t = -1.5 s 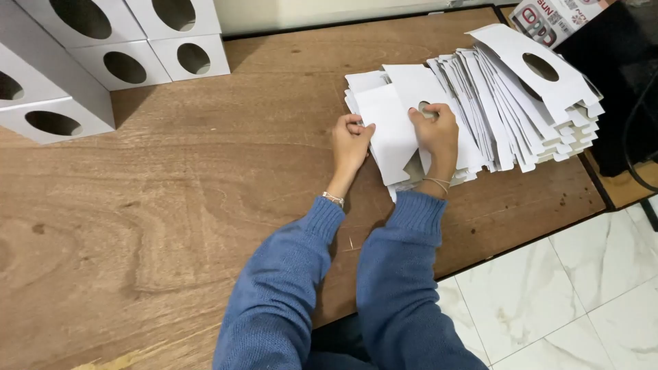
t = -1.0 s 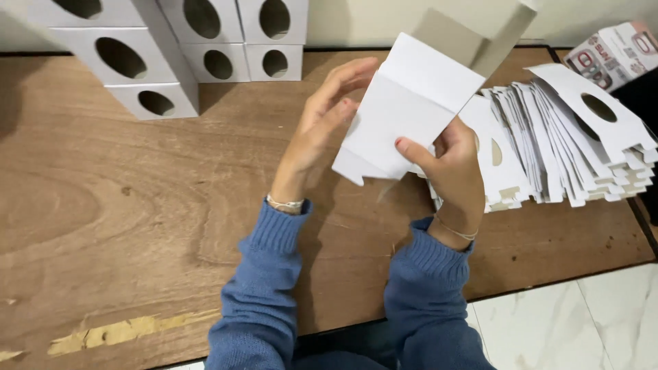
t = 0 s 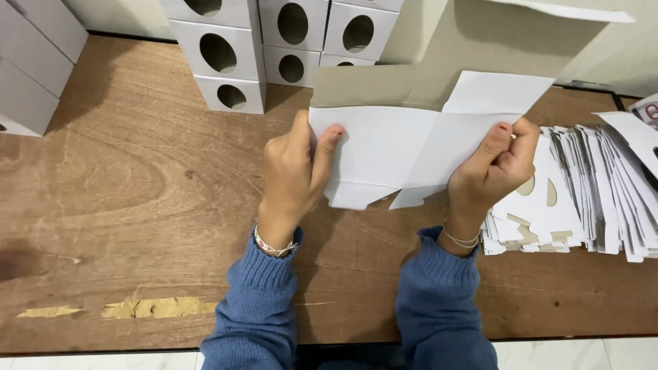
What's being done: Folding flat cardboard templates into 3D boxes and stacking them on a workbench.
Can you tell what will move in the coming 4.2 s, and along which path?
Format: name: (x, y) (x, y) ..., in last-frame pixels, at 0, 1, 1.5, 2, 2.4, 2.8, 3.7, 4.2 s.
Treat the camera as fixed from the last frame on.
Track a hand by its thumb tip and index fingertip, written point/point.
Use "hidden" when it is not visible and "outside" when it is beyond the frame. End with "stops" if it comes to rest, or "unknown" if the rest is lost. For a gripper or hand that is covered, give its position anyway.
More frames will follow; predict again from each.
white cardboard box with oval window: (427, 128) (431, 163) (429, 177) (405, 189) (406, 184) (401, 189) (381, 178) (372, 187)
left hand: (340, 130)/(323, 141) (369, 219)/(375, 131) (374, 246)/(395, 182) (379, 239)/(391, 174) (391, 230)/(392, 175) (393, 216)/(384, 160) (370, 197)/(378, 143) (357, 197)/(367, 149)
right hand: (511, 128)/(498, 128) (487, 229)/(517, 120) (480, 251)/(507, 117) (442, 172)/(429, 157) (440, 172)/(557, 136) (476, 210)/(473, 193) (431, 224)/(432, 187) (452, 227)/(438, 209)

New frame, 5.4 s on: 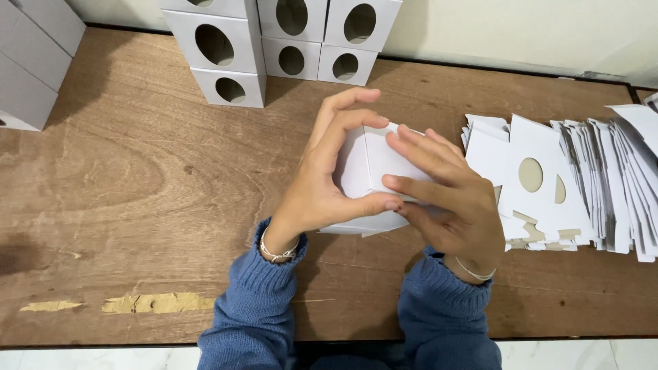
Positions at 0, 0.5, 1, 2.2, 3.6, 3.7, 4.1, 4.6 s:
white cardboard box with oval window: (375, 177) (382, 145) (495, 109) (410, 173) (393, 192) (391, 186) (352, 149) (358, 146)
left hand: (401, 205)/(386, 126) (408, 198)/(382, 126) (367, 169)/(341, 100) (367, 242)/(368, 154) (381, 199)/(366, 150) (384, 198)/(365, 150) (358, 174)/(331, 138) (374, 194)/(342, 143)
right hand: (393, 205)/(387, 179) (400, 196)/(442, 120) (465, 151)/(529, 204) (447, 247)/(485, 159) (448, 230)/(445, 167) (424, 208)/(446, 166) (385, 206)/(416, 166) (360, 256)/(432, 126)

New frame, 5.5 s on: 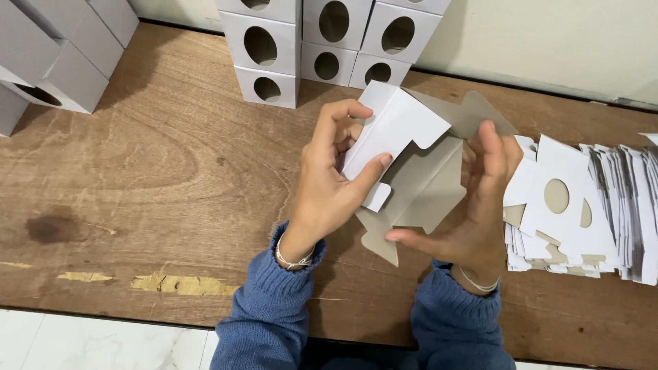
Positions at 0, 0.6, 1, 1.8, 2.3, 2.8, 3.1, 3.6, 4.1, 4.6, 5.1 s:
white cardboard box with oval window: (406, 159) (372, 145) (368, 141) (403, 126) (415, 129) (422, 142) (429, 139) (446, 157) (447, 161) (421, 125) (446, 88)
left hand: (386, 154)/(366, 117) (370, 153)/(366, 119) (356, 148)/(352, 114) (393, 163)/(368, 135) (415, 184)/(394, 155) (391, 165)/(358, 135) (415, 183)/(382, 144) (407, 187)/(379, 143) (414, 195)/(397, 137) (403, 183)/(417, 119) (409, 142)/(400, 104)
right hand: (390, 237)/(489, 123) (393, 215)/(394, 163) (386, 214)/(393, 161) (420, 166)/(434, 184) (433, 167)/(475, 156) (471, 219)/(476, 187) (439, 182)/(483, 164) (480, 220)/(529, 112) (475, 202)/(521, 118) (463, 176)/(510, 105) (442, 143)/(504, 90)

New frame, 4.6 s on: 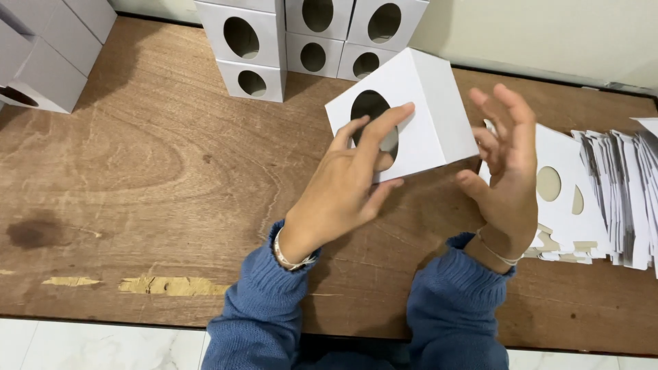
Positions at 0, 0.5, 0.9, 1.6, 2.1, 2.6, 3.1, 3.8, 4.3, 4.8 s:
white cardboard box with oval window: (406, 115) (433, 76) (391, 64) (316, 74) stops
white cardboard box with oval window: (547, 188) (547, 188) (547, 188) (547, 188) (547, 188) (547, 188) (539, 176) (521, 132) (413, 114) (416, 132)
left hand: (392, 176)/(403, 110) (396, 134)/(385, 95) (340, 114)/(331, 92) (315, 120)/(285, 91) (322, 116)/(289, 92) (383, 117)/(336, 101) (498, 177)/(482, 148) (498, 180)/(506, 114) (356, 127)/(320, 110) (377, 184)/(358, 105)
right hand: (452, 167)/(499, 92) (431, 133)/(494, 76) (391, 124)/(439, 70) (329, 110)/(345, 94) (329, 109)/(344, 93) (409, 101)/(428, 77) (576, 169)/(588, 161) (509, 144)/(559, 97) (447, 138)/(459, 135) (461, 161)/(542, 87)

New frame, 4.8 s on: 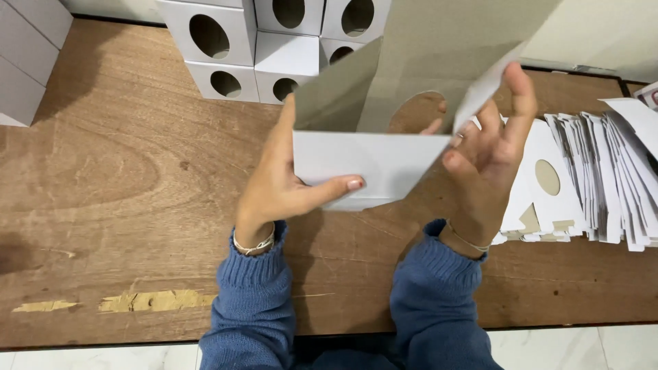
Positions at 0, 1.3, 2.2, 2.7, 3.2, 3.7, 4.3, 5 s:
white cardboard box with oval window: (396, 123) (403, 164) (383, 180) (371, 174) (369, 165) (365, 149) (359, 152) (373, 174)
left hand: (361, 179)/(335, 99) (361, 225)/(382, 164) (347, 199)/(338, 127) (346, 207)/(339, 132) (353, 207)/(347, 134) (352, 198)/(340, 126) (352, 188)/(332, 114) (367, 219)/(381, 156)
right hand: (443, 150)/(517, 71) (472, 160)/(564, 96) (445, 215)/(443, 190) (446, 195)/(450, 182) (418, 181)/(423, 163) (414, 164)/(420, 156) (392, 187)/(404, 150) (377, 224)/(421, 123)

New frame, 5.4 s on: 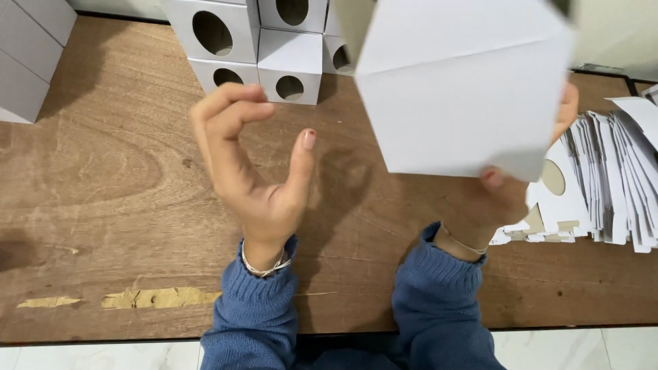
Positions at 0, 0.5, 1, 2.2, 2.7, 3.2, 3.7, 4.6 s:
white cardboard box with oval window: (463, 87) (412, 117) (409, 112) (396, 142) (387, 145) (375, 135) (343, 125) (363, 130)
left hand: (309, 132)/(274, 106) (359, 162)/(327, 94) (368, 132)/(390, 105) (389, 164)/(350, 105) (381, 161)/(345, 122) (360, 139)/(323, 104) (337, 139)/(330, 116) (339, 144)/(311, 124)
right hand: (482, 169)/(547, 92) (448, 176)/(518, 86) (487, 154)/(475, 122) (392, 193)/(492, 98) (422, 161)/(459, 102) (369, 231)/(447, 110) (411, 155)/(389, 132) (406, 206)/(410, 185)

